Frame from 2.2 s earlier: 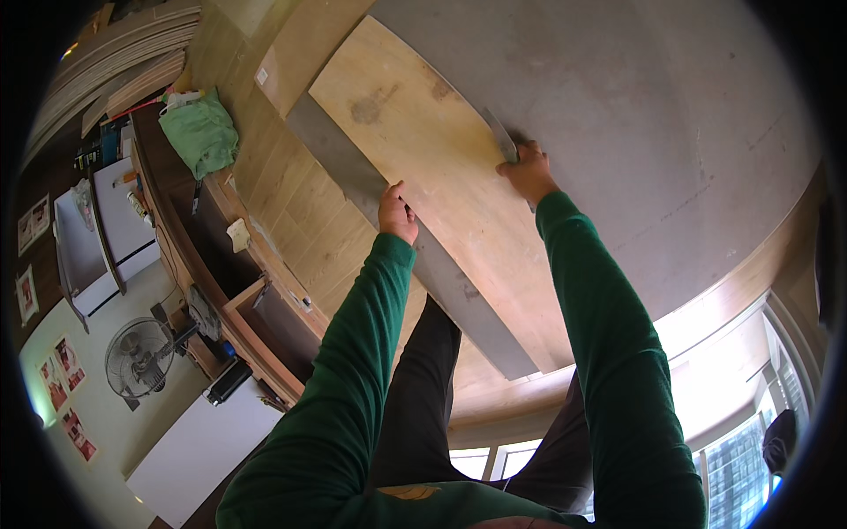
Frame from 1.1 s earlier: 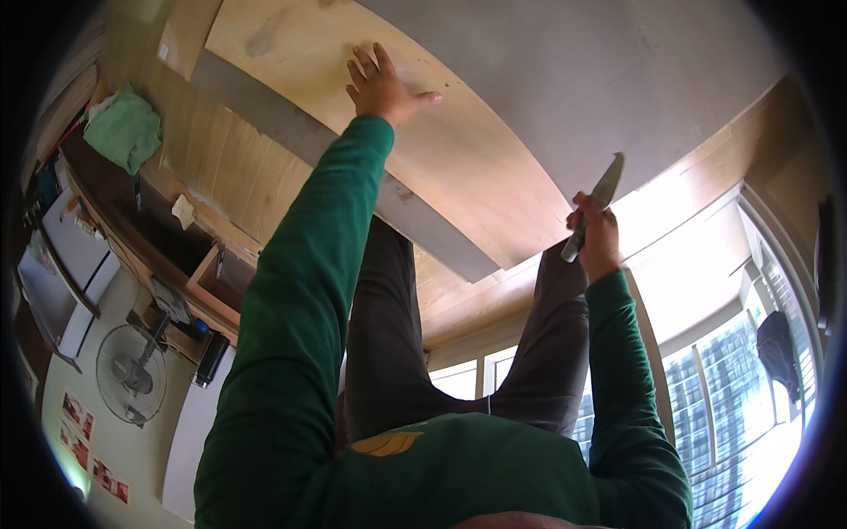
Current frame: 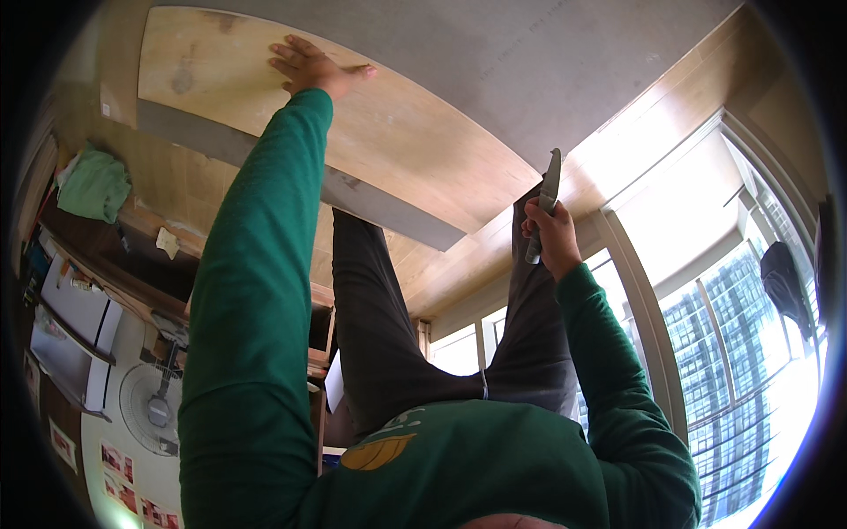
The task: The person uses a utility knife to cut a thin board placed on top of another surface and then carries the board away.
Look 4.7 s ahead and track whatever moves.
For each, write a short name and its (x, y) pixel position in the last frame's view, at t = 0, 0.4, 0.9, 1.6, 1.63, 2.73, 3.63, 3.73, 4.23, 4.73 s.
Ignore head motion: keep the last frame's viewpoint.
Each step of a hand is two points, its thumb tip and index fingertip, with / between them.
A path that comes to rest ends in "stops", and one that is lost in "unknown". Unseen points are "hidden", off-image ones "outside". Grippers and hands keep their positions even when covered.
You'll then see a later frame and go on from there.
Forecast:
utility knife: (545, 205) (546, 187) (516, 145) (481, 152) (474, 149) outside (234, 13) (266, 15) outside (261, 0)
right hand: (528, 205)/(530, 207) (524, 194)/(526, 195) (497, 152)/(503, 155) (474, 178)/(477, 165) (470, 173)/(474, 160) (182, 4)/outside (236, 19)/(251, 16) (274, 20)/(286, 15) (256, 2)/outside outside

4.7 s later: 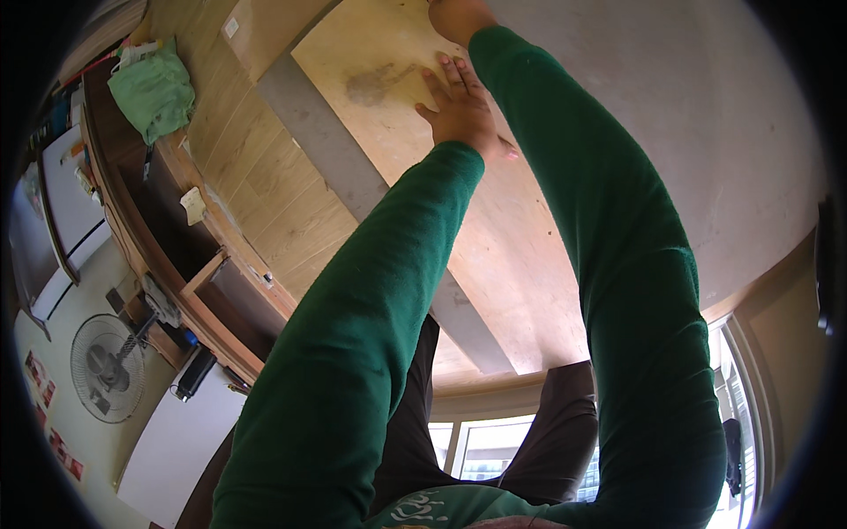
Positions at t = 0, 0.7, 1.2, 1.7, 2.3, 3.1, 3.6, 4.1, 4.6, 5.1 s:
utility knife: (516, 89) (518, 114) (598, 331) (516, 110) (589, 319) (558, 256) (587, 298) (572, 265) (596, 356) (583, 292)
left hand: (506, 143)/(456, 58) (512, 145)/(459, 56) (505, 140)/(454, 52) (500, 140)/(461, 52) (488, 130)/(450, 46) (499, 171)/(492, 103) (558, 288)/(553, 222) (548, 269)/(549, 216) (553, 280)/(546, 217) (553, 281)/(547, 217)
right hand: outside/(437, 1) (522, 134)/(520, 122) (599, 335)/(601, 321) (528, 125)/(519, 116) (592, 327)/(591, 314) (552, 267)/(545, 265) (588, 311)/(588, 295) (573, 284)/(568, 272) (597, 370)/(598, 358) (584, 306)/(583, 294)

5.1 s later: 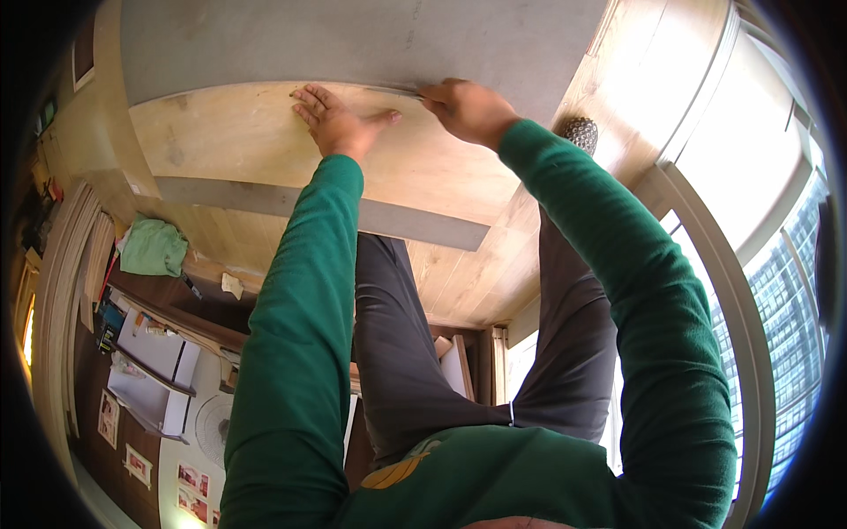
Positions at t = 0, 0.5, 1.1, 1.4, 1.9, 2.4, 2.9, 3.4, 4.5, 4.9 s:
utility knife: (413, 93) (564, 143) (452, 99) (486, 113) (563, 131) (363, 84) (565, 145) (404, 94) (392, 89) (458, 108)
right hand: (431, 102)/(426, 94) (582, 155)/(573, 146) (466, 111)/(456, 101) (510, 129)/(494, 115) (570, 144)/(561, 129) (383, 97)/(379, 92) (578, 160)/(566, 140) (430, 104)/(418, 92) (410, 104)/(396, 93) (484, 125)/(465, 107)

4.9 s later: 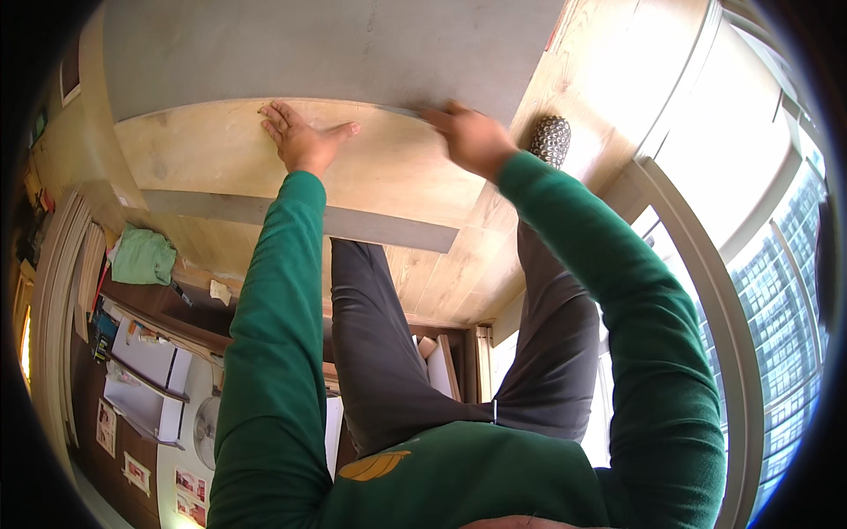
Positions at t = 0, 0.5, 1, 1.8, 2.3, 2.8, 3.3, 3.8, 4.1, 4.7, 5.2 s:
utility knife: (421, 115) (561, 166) (360, 103) (412, 119) (414, 112) (587, 195) (443, 107) (226, 95) (186, 100) (290, 98) (258, 93)
right hand: (447, 130)/(428, 113) (580, 182)/(571, 167) (380, 110)/(369, 99) (444, 131)/(427, 115) (454, 130)/(437, 113) (602, 203)/(593, 185) (458, 123)/(451, 103) (238, 96)/(231, 87) (197, 103)/(198, 96) (298, 99)/(288, 86) (170, 85)/(175, 78)

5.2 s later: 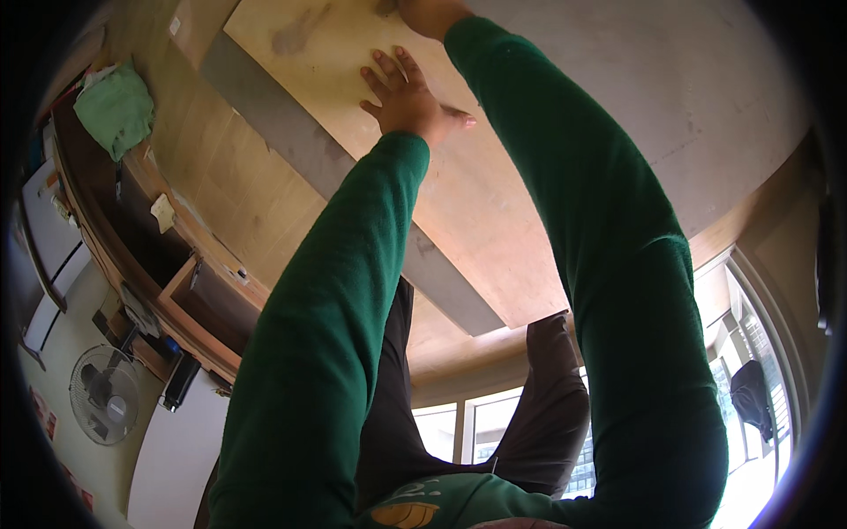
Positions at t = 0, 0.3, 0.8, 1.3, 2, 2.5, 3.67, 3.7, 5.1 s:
utility knife: (492, 120) (469, 95) (480, 92) (488, 126) (477, 87) (546, 205) (510, 159) (510, 158) outside
right hand: outside (478, 113)/(473, 102) (493, 105)/(488, 92) (502, 143)/(496, 131) (497, 111)/(490, 106) (554, 217)/(549, 203) (505, 175)/(505, 175) (503, 175)/(504, 173) outside

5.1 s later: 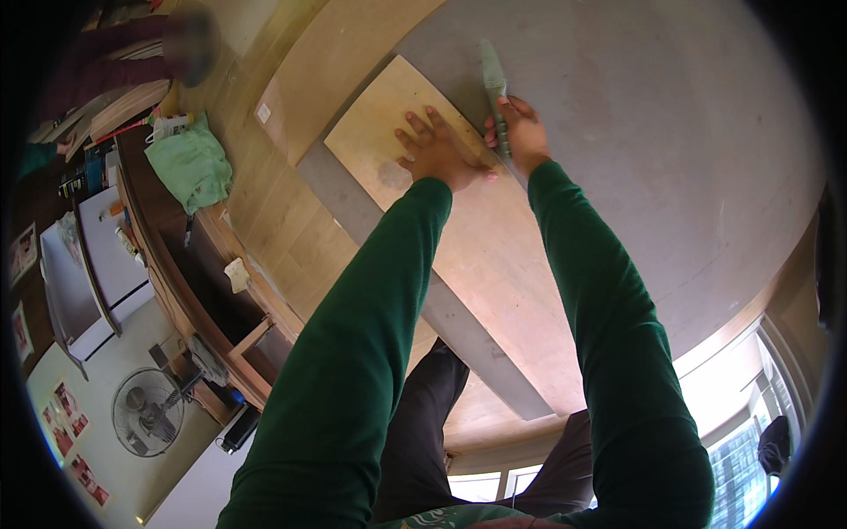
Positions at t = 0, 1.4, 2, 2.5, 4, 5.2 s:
utility knife: (496, 99) (542, 112) (530, 109) (561, 129) (485, 126) (450, 99)
left hand: (488, 175)/(423, 109) (404, 218)/(396, 217) (404, 216)/(398, 218) (450, 193)/(399, 153) (470, 148)/(416, 82) (470, 151)/(412, 85)
right hand: (498, 98)/(489, 106) (531, 111)/(532, 108) (525, 107)/(525, 105) (560, 126)/(555, 121) (489, 144)/(487, 135) (453, 113)/(456, 112)

